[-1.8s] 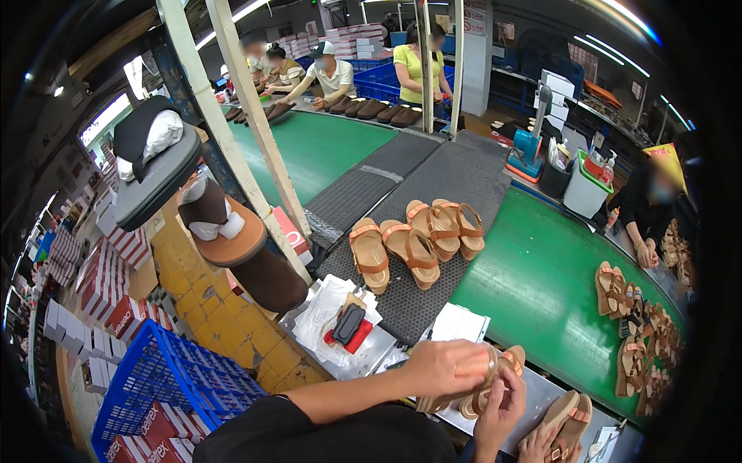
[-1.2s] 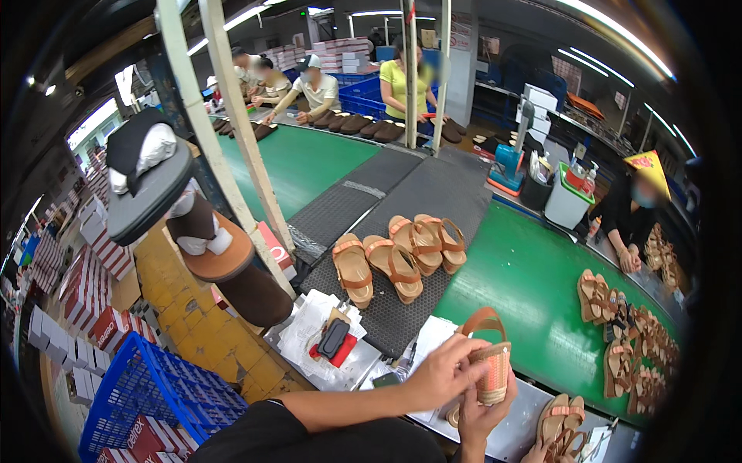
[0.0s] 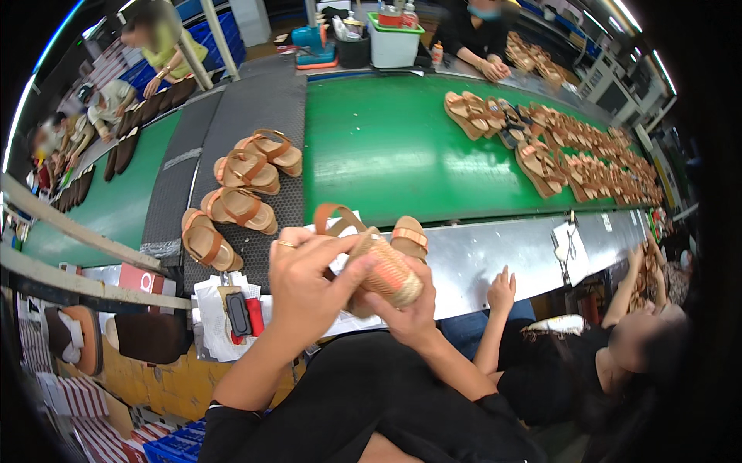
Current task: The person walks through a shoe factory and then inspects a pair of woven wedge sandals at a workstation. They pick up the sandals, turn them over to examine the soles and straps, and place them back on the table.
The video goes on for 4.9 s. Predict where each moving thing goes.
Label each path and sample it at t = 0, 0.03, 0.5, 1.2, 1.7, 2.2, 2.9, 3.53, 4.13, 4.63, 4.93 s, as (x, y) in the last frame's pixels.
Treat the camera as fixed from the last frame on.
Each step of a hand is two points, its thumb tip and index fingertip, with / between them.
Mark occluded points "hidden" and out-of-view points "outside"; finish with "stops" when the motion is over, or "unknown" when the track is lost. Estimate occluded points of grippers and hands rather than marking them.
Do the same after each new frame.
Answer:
woven wedge sandal with tan straps: (377, 272) (374, 270) (378, 276) (378, 276) (379, 277) (373, 284) (312, 253) (441, 250) (419, 276) stops
left hand: (366, 258)/(361, 240) (362, 258)/(358, 240) (363, 262)/(367, 256) (371, 270)/(367, 256) (293, 349)/(290, 344) (267, 352)/(261, 351) (265, 352)/(259, 350) (257, 358)/(253, 358) (407, 267)/(409, 257) (404, 266)/(408, 257) (403, 267)/(399, 259)
right hand: (366, 295)/(396, 254) (360, 297)/(394, 256) (369, 302)/(399, 264) (374, 306)/(398, 264) (394, 284)/(410, 249) (385, 295)/(400, 258) (322, 274)/(340, 229) (454, 254)/(477, 234) (421, 287)/(435, 251) (413, 296)/(431, 255) (405, 296)/(428, 258)

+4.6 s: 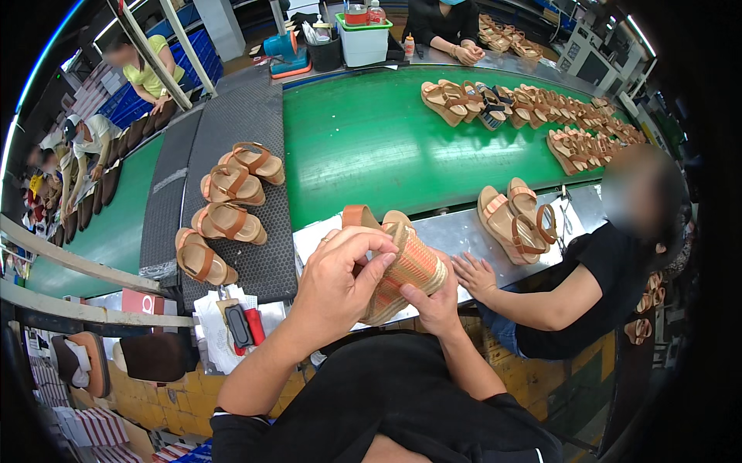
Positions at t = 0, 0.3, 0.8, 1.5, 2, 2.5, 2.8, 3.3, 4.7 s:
woven wedge sandal with tan straps: (400, 269) (399, 265) (394, 261) (388, 270) (356, 280) (340, 289) (344, 286) (360, 278) (353, 270)
left hand: (385, 259)/(388, 250) (384, 260)/(380, 252) (369, 265)/(373, 254) (355, 264)/(354, 228) (337, 281)/(326, 249) (322, 286)/(310, 256) (160, 237)/(169, 224) (287, 279)/(282, 261) (327, 291)/(310, 278)
right hand: (402, 289)/(417, 246) (394, 290)/(414, 249) (382, 291)/(415, 250) (373, 295)/(411, 259) (356, 310)/(382, 270) (346, 319)/(365, 278) (354, 313)/(371, 273) (367, 302)/(385, 265) (364, 299)/(378, 252)

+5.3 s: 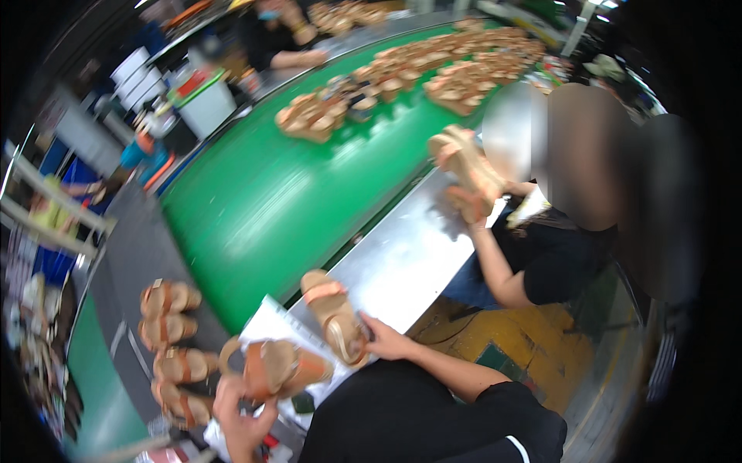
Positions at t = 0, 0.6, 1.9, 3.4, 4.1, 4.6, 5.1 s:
woven wedge sandal with tan straps: (282, 369) (400, 283) (350, 375) (389, 333) (380, 320) (375, 319) (396, 316)
left hand: (270, 397)/(252, 393) (317, 352)/(318, 346) (343, 364)/(325, 326) (420, 352)/(378, 321) (352, 351)/(305, 317) (349, 354)/(309, 324) (355, 360)/(355, 343)
right hand: (357, 345)/(362, 312) (430, 294)/(404, 292) (351, 341)/(345, 332) (445, 319)/(424, 303) (402, 346)/(435, 298) (401, 349)/(437, 298) (404, 335)/(435, 277)

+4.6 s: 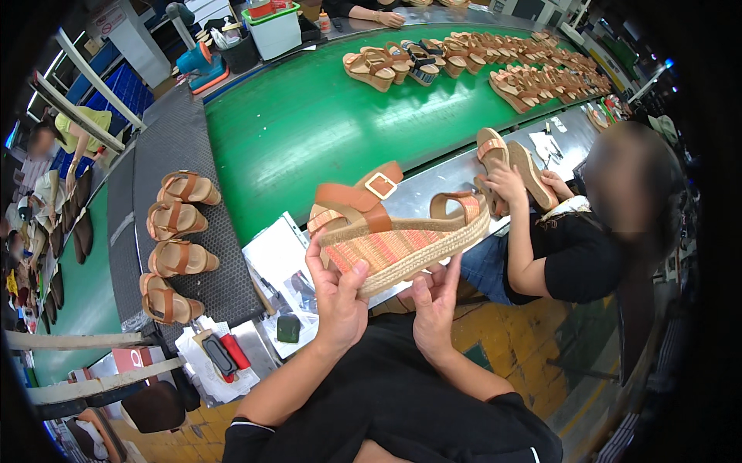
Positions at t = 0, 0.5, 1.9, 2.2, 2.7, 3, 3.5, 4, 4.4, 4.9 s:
woven wedge sandal with tan straps: (397, 240) (419, 241) (413, 247) (419, 248) (407, 242) (405, 248) (419, 242) (423, 224) (421, 229) (412, 240)
left hand: (362, 263)/(328, 229) (366, 273)/(370, 259) (366, 277)/(380, 270) (367, 273)/(384, 277) (377, 278)/(384, 267) (368, 281)/(380, 272) (345, 325)/(343, 304) (257, 393)/(252, 393) (259, 383)/(251, 383) (257, 391)/(253, 391)
right hand: (413, 278)/(458, 243) (422, 260)/(462, 220) (426, 264)/(466, 214) (428, 267)/(466, 220) (412, 279)/(452, 230) (406, 281)/(450, 231) (423, 263)/(448, 228) (430, 242)/(452, 214) (429, 245)/(452, 215) (412, 257)/(435, 226)

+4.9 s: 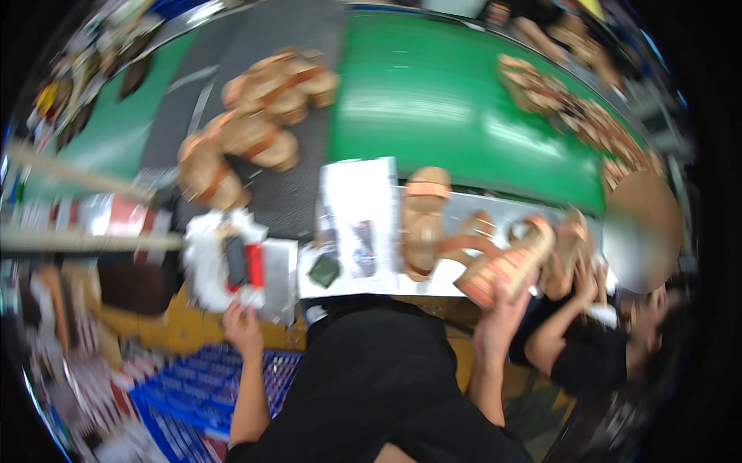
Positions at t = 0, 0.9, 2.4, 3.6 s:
woven wedge sandal with tan straps: (504, 264) (547, 275) (542, 294) (520, 291)
woven wedge sandal with tan straps: (424, 223) (424, 223) (424, 223) (447, 230)
left hand: (250, 310)/(246, 308) (494, 276)/(493, 269) (390, 241)/(387, 214) (397, 238)/(431, 236)
right hand: (500, 281)/(526, 265) (513, 291)/(558, 293) (551, 283)/(539, 245) (534, 278)/(510, 244)

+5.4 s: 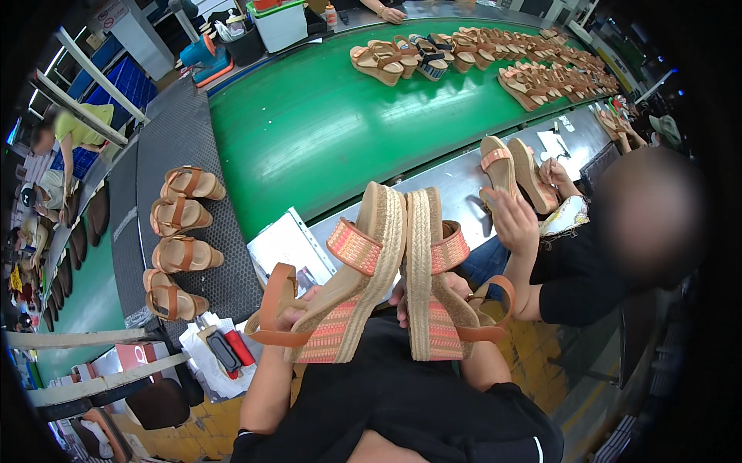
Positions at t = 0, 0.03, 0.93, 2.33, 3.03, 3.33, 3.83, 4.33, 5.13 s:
woven wedge sandal with tan straps: (438, 284) (438, 282) (419, 275) (398, 265) (407, 267) (403, 274) (397, 248) stops
woven wedge sandal with tan straps: (350, 284) (350, 282) (336, 277) (333, 263) (352, 264) (354, 270) (356, 254) stops
left hand: (295, 313)/(332, 283) (295, 312)/(331, 283) (297, 298)/(323, 281) (328, 310)/(319, 278) (352, 301)/(337, 277) (351, 294)/(343, 278) (363, 297)/(351, 275) (321, 340)/(314, 327) (367, 289)/(355, 272)
right hand: (440, 277)/(396, 276) (440, 276)/(396, 275) (430, 270)/(395, 258) (413, 258)/(409, 235) (426, 256)/(403, 258) (424, 256)/(401, 260) (419, 249)/(411, 243) (432, 293)/(428, 293) (404, 272)/(413, 252)

